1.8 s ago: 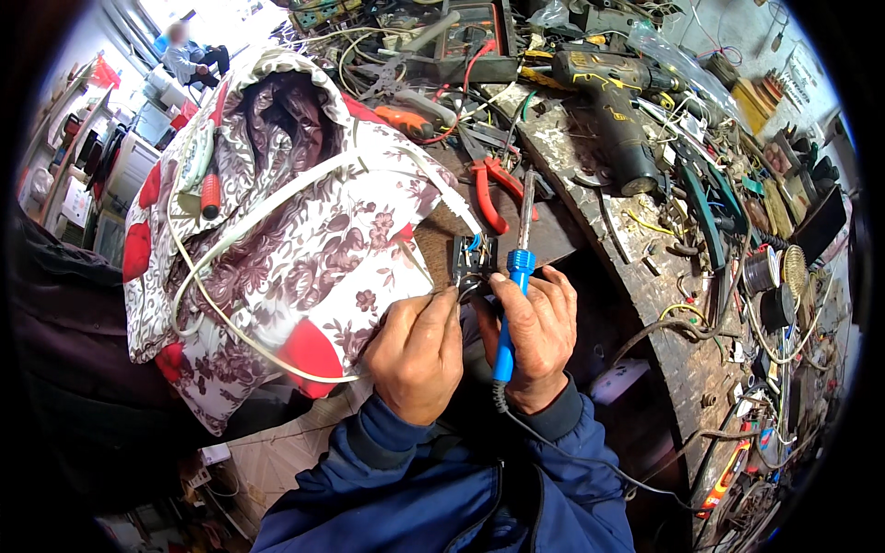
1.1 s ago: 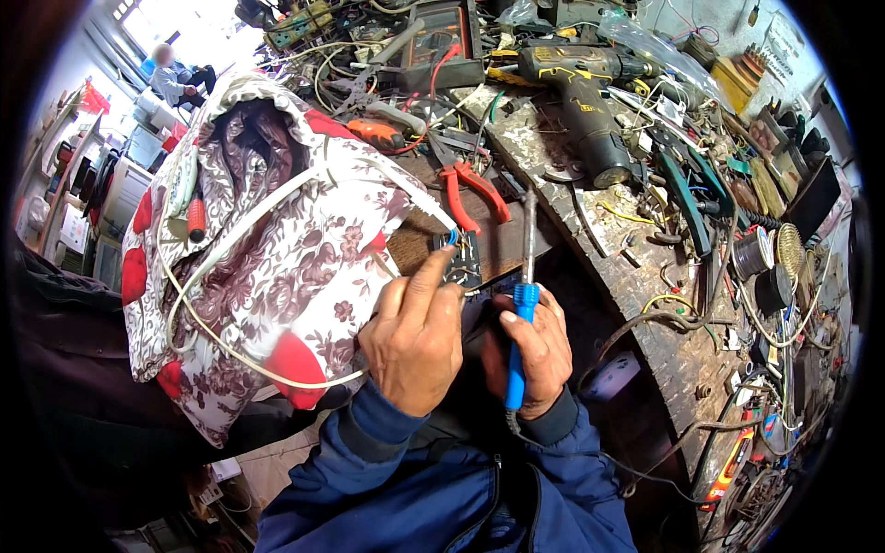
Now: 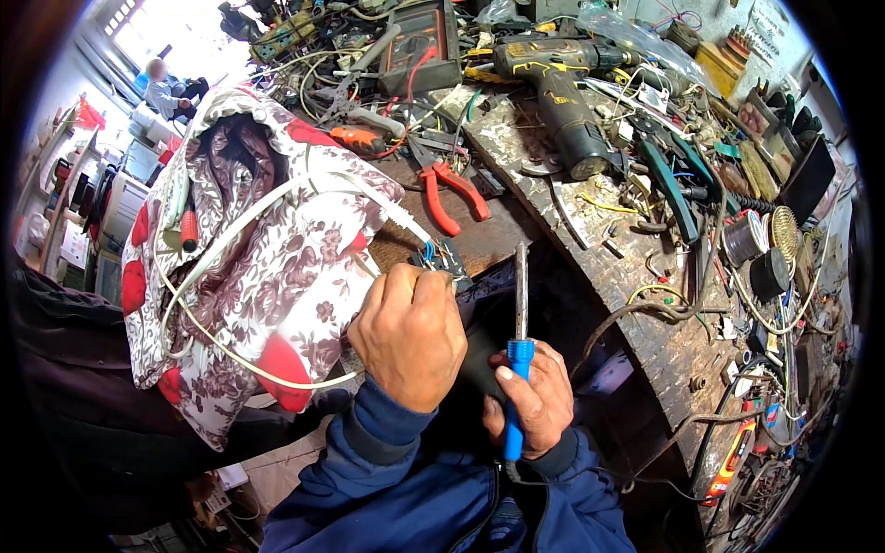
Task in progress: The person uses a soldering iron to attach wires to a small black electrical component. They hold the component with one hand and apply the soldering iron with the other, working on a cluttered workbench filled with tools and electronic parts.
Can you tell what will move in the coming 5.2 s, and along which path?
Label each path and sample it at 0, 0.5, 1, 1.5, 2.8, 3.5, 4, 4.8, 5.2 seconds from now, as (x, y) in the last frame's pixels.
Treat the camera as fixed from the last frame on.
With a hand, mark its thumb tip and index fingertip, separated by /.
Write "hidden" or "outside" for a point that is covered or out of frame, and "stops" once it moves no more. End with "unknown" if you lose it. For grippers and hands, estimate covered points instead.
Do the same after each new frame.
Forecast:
blue soldering iron: (520, 358) (526, 354) (453, 258) (489, 218) (458, 224) (427, 224) (464, 226) (509, 266) (515, 356)
small black switch component with white cord: (442, 265) (443, 264) (436, 285) (439, 248) (422, 262) (419, 263) (428, 251) stops
thin cream wire: (224, 348) (227, 349) (217, 355) (206, 354) (192, 349) (189, 321) (194, 312) stops
left hand: (443, 288)/(441, 285) (443, 293)/(441, 285) (426, 333)/(427, 318) (407, 326)/(405, 314) (394, 310)/(394, 297) (392, 311)/(394, 301) (404, 296)/(400, 281) (401, 289)/(403, 275) (400, 289)/(401, 279)
right hand: (485, 390)/(498, 369) (494, 388)/(516, 359) (462, 312)/(440, 273) (449, 261)/(453, 230) (451, 284)/(445, 243) (441, 277)/(421, 240) (442, 272)/(447, 239) (478, 318)/(501, 264) (518, 410)/(527, 351)

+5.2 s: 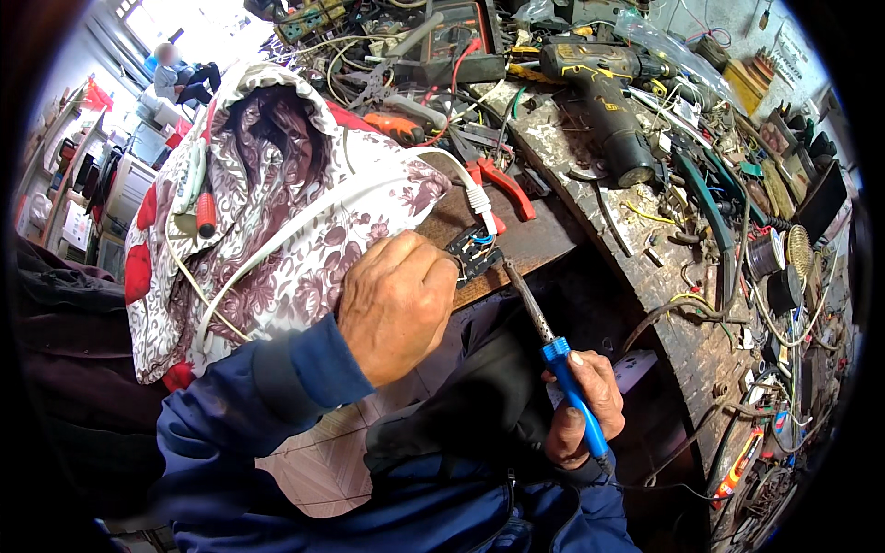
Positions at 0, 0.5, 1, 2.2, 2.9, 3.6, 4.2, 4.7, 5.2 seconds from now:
blue soldering iron: (559, 359) (533, 379) (527, 376) (523, 377) (529, 370) (542, 363) (550, 352) (553, 347) (554, 344)
right hand: (561, 414)/(569, 355) (529, 397)/(547, 366) (526, 395)/(539, 366) (517, 402)/(533, 369) (538, 393)/(546, 354) (548, 381)/(553, 351) (565, 372)/(561, 338) (565, 366)/(564, 333) (558, 373)/(560, 334)

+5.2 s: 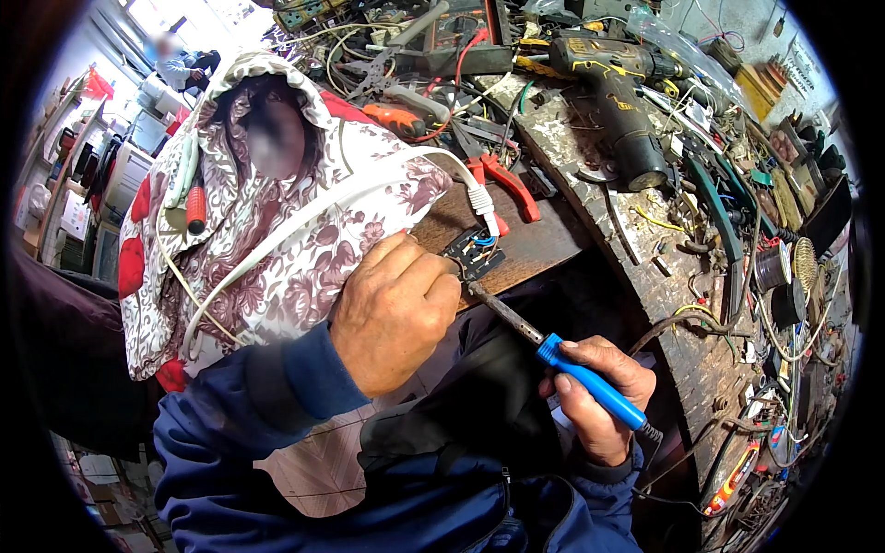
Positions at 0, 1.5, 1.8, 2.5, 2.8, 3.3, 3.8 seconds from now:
right hand: (558, 382)/(562, 342) (576, 356)/(574, 327) (577, 357)/(569, 327) stops

